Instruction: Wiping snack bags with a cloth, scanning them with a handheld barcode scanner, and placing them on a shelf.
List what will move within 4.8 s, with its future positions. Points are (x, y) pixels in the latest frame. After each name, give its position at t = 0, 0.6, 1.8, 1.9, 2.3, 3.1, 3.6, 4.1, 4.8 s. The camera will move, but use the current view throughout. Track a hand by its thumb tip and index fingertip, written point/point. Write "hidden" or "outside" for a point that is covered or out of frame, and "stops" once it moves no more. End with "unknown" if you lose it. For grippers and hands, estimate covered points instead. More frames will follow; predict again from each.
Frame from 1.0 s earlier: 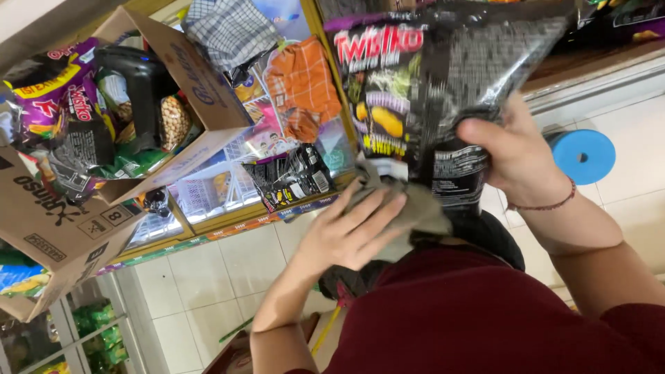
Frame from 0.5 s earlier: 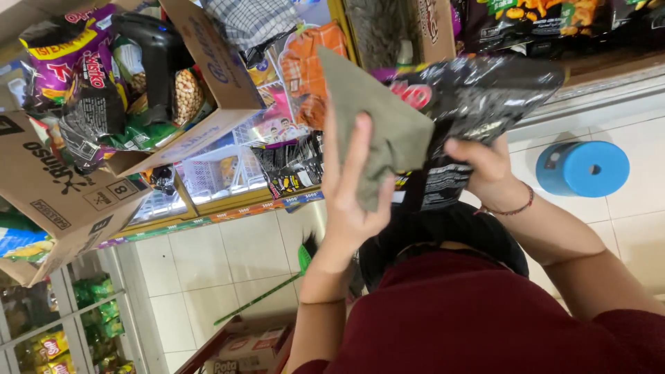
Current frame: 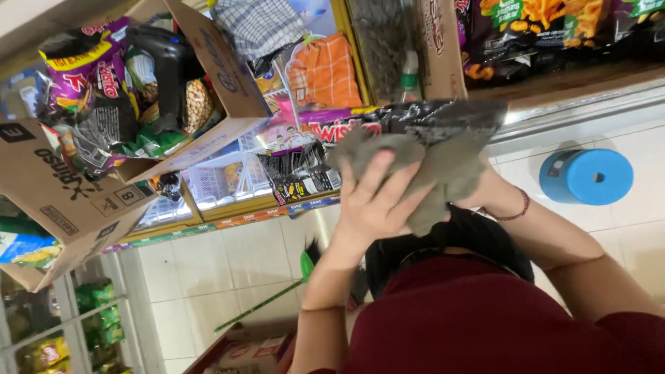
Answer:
purple and black Twistko snack bag: (421, 127) (488, 87) (433, 92) (445, 90) (480, 97) (479, 145) (482, 105) (503, 97) (465, 130)
gray-green cloth: (421, 168) (386, 168) (410, 186) (376, 170) (284, 102) stops
orange checked cloth: (324, 73) (324, 73) (324, 73) (324, 73) (324, 73) (416, 104) (384, 146) (363, 141) (399, 99)
left hand: (400, 188)/(399, 171) (391, 180)/(377, 148) (393, 203)/(398, 192) (363, 183)/(368, 168) (339, 105)/(323, 64) (415, 160)/(430, 100) (394, 191)/(400, 161) (395, 153)/(396, 118) (412, 192)/(431, 129)
right hand: (445, 159)/(442, 138) (508, 106)/(500, 75) (507, 43)/(457, 39) (535, 30)/(483, 23) (581, 66)/(527, 37) (443, 146)/(450, 120) (566, 140)/(535, 89) (637, 124)/(594, 67) (438, 143)/(466, 94)

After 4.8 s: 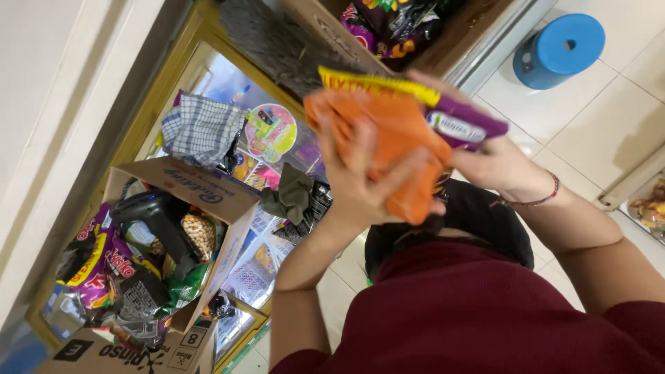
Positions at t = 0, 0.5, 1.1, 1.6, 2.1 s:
purple and black Twistko snack bag: (447, 119) (400, 113) (378, 69) (331, 97) (266, 145)
orange checked cloth: (384, 145) (333, 156) (322, 166) (255, 154) (255, 154)
left hand: (445, 204)/(426, 148) (412, 177)/(357, 134) (346, 161)/(308, 150) (372, 144)/(370, 133) (328, 190)/(303, 177)
right hand: (432, 144)/(426, 91) (422, 125)/(380, 82) (439, 11)/(383, 13) (373, 36)/(330, 34) (306, 48)/(278, 61)

